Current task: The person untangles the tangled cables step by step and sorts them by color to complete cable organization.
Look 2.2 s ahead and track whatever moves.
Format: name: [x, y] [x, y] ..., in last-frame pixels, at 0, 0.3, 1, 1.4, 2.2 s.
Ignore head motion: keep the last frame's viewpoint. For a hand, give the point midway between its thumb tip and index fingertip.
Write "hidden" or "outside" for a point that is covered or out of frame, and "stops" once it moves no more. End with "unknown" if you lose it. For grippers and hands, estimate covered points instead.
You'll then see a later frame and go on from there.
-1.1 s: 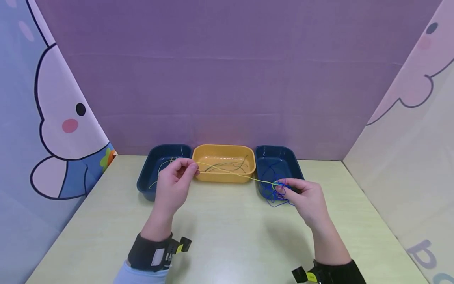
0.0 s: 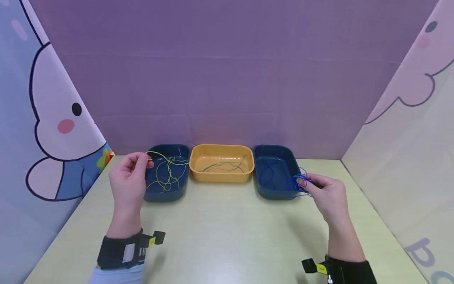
left hand: [150, 153] [149, 152] [154, 153] [150, 149] [155, 162]

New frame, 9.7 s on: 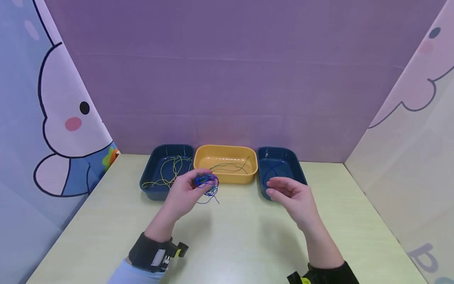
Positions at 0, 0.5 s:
tangled bundle of colored cables: [207, 185] [216, 190]
thin blue cable: [215, 198] [223, 204]
left hand: [212, 176] [221, 182]
right hand: [265, 183] [241, 194]

